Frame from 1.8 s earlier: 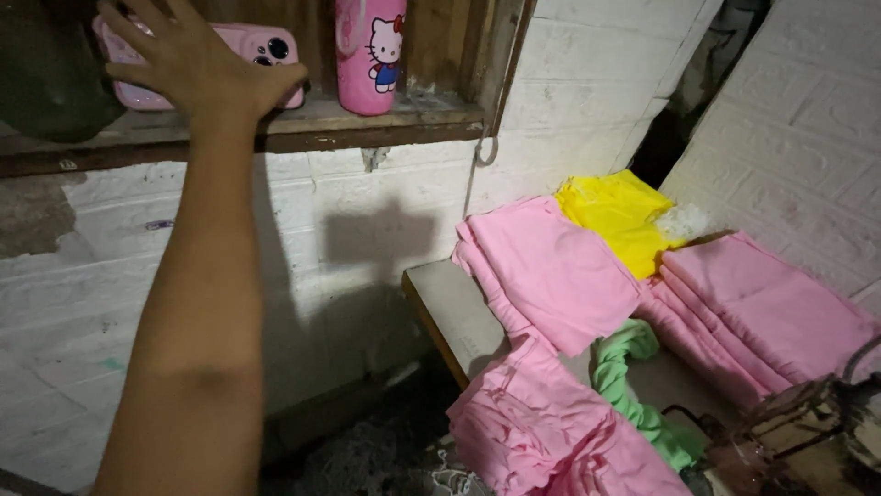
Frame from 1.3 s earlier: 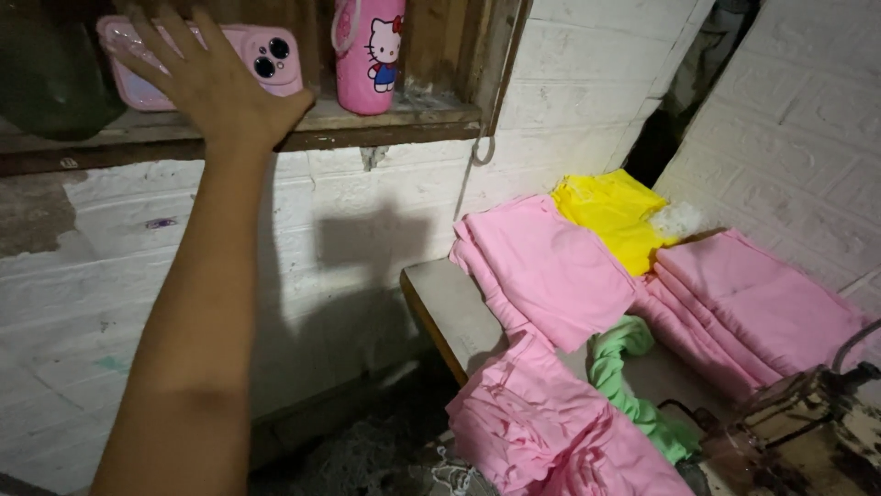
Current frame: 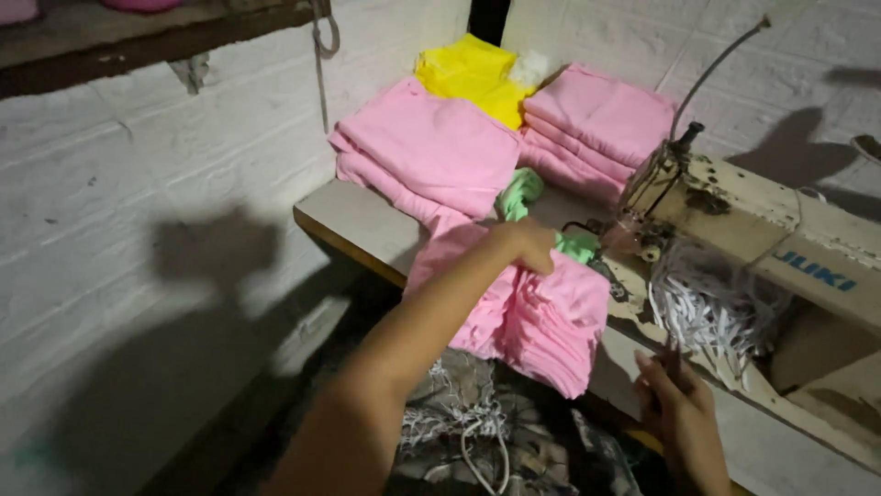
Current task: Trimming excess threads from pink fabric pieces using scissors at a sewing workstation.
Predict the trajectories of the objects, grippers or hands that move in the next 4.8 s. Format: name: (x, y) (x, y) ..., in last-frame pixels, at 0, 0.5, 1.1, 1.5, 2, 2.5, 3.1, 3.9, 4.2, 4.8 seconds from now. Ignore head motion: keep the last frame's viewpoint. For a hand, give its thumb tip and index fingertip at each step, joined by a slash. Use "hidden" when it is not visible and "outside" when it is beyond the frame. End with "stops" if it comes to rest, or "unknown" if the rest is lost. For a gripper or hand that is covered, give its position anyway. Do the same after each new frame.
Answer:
stack of pink fabric pieces: (520, 306) (518, 317) (496, 315) (571, 374) (560, 347) (574, 352) (574, 340) (552, 279) (563, 305) (532, 308)
black thread snips: (672, 361) (725, 364) hidden hidden hidden (839, 266) (821, 252) (796, 232) (846, 230) (727, 302)
left hand: (542, 266)/(545, 253) (498, 246)/(529, 238) (474, 281)/(472, 256) (442, 322)/(434, 283) (489, 300)/(487, 258) (461, 260)/(446, 167) (433, 227)/(443, 197) (465, 194)/(452, 168) (472, 188)/(454, 108) (486, 229)/(474, 223)
right hand: (638, 352)/(657, 386) (676, 339)/(697, 387) (596, 261)/(597, 274) (680, 351)/(686, 337) (656, 305)/(653, 320) (730, 314)/(731, 291) (652, 278)/(673, 239) (700, 246)/(740, 266) (692, 253)/(719, 258) (589, 280)/(621, 283)

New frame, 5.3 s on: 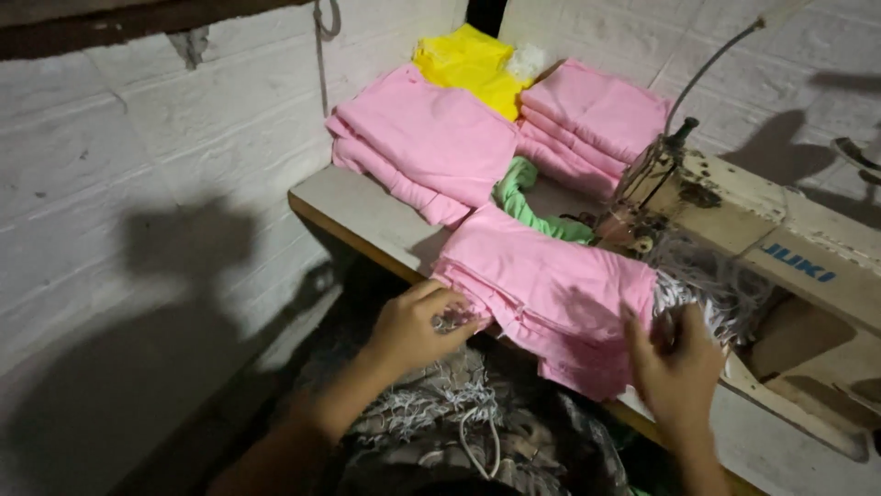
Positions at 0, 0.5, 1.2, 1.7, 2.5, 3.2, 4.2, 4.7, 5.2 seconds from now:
black thread snips: (668, 328) (492, 367) (504, 368) (510, 370) (506, 361) (501, 361) (560, 355) (539, 374) (519, 385)
left hand: (481, 327)/(466, 306) (464, 348)/(463, 344) (481, 329)/(475, 311) (482, 326)/(483, 322) (483, 350)/(484, 349) (483, 352)/(484, 351) (514, 333)/(506, 315) (501, 340)/(496, 341) (497, 358)/(492, 354)
right hand: (625, 311)/(663, 343) (485, 341)/(470, 378) (511, 349)/(490, 372) (514, 345)/(487, 372) (505, 333)/(480, 359) (500, 338)/(484, 375) (565, 327)/(550, 374) (548, 352)/(504, 374) (520, 360)/(494, 391)

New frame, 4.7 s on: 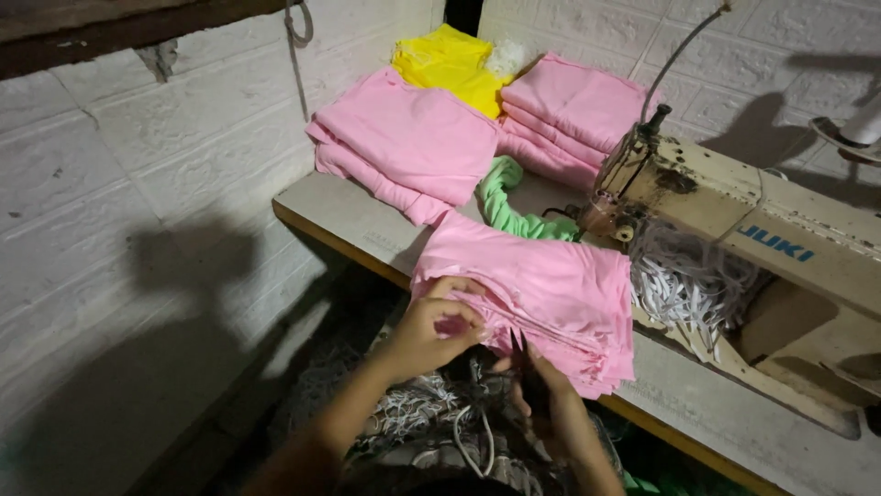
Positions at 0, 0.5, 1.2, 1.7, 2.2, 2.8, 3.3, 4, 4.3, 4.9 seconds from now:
black thread snips: (526, 366) (506, 377) (499, 376) (499, 374) (496, 373) (528, 387) (515, 385) (521, 381) (508, 385) (506, 373)
left hand: (485, 334)/(481, 335) (482, 352)/(477, 348) (478, 354)/(474, 349) (472, 363)/(461, 365) (457, 375)/(461, 373) (495, 355)/(490, 337) (491, 362)/(491, 363) (489, 342)/(490, 337) (486, 363)/(490, 360) (482, 357)/(484, 359)
right hand: (533, 343)/(492, 367) (506, 353)/(481, 385) (495, 354)/(483, 384) (498, 358)/(487, 393) (497, 358)/(482, 390) (532, 371)/(512, 400) (517, 365)/(499, 394) (524, 366)/(504, 396) (507, 368)/(498, 400) (506, 352)/(493, 384)

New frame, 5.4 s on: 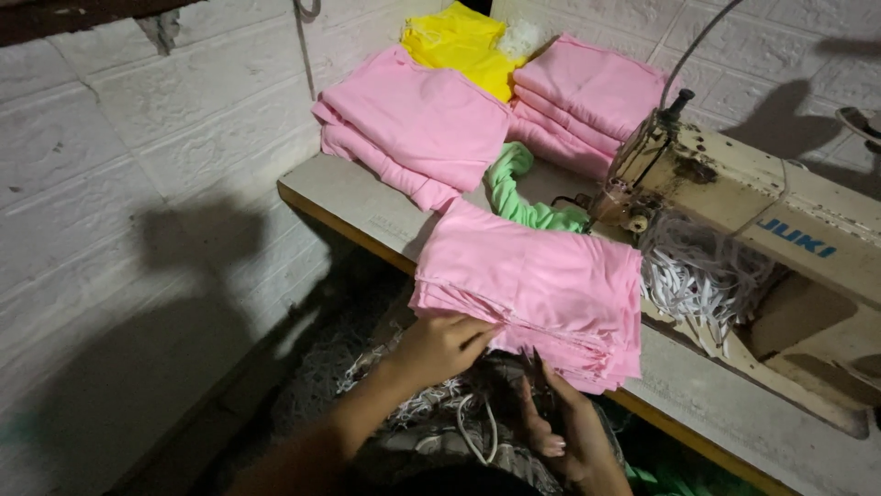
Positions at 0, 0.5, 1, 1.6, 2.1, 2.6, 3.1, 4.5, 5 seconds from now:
black thread snips: (538, 382) (513, 371) (516, 362) (520, 391) (500, 385) (497, 387) (526, 380) (518, 358) (634, 359)
left hand: (486, 333)/(498, 323) (498, 362)/(470, 376) (492, 374)/(461, 399) (484, 361)/(498, 368) (479, 367)/(492, 378) (487, 389)/(496, 401) (502, 318)/(507, 315) (490, 368)/(493, 365) (506, 349)/(517, 320)
right hand: (546, 364)/(517, 386) (512, 353)/(504, 390) (523, 347)/(503, 370) (525, 377)/(517, 421) (491, 365)/(488, 398) (489, 373)/(484, 392) (528, 369)/(514, 402) (521, 344)/(515, 386) (654, 328)/(596, 292)

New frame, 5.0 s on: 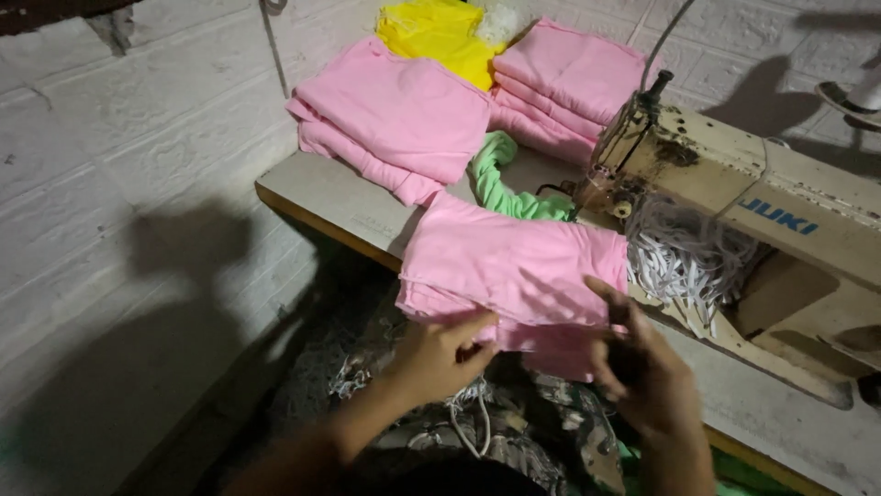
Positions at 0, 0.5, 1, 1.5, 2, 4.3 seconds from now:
black thread snips: (622, 347) (696, 402) (571, 414) (544, 395) (595, 399) hidden
left hand: (495, 343)/(505, 313) (548, 363)/(542, 371) (531, 381)/(528, 385) (527, 396)/(521, 406) (483, 323)/(470, 309) (556, 78)/(558, 101)
right hand: (641, 316)/(583, 281) (719, 392)/(665, 396) (573, 398)/(547, 430) (535, 370)/(530, 412) (611, 386)/(585, 399) unknown

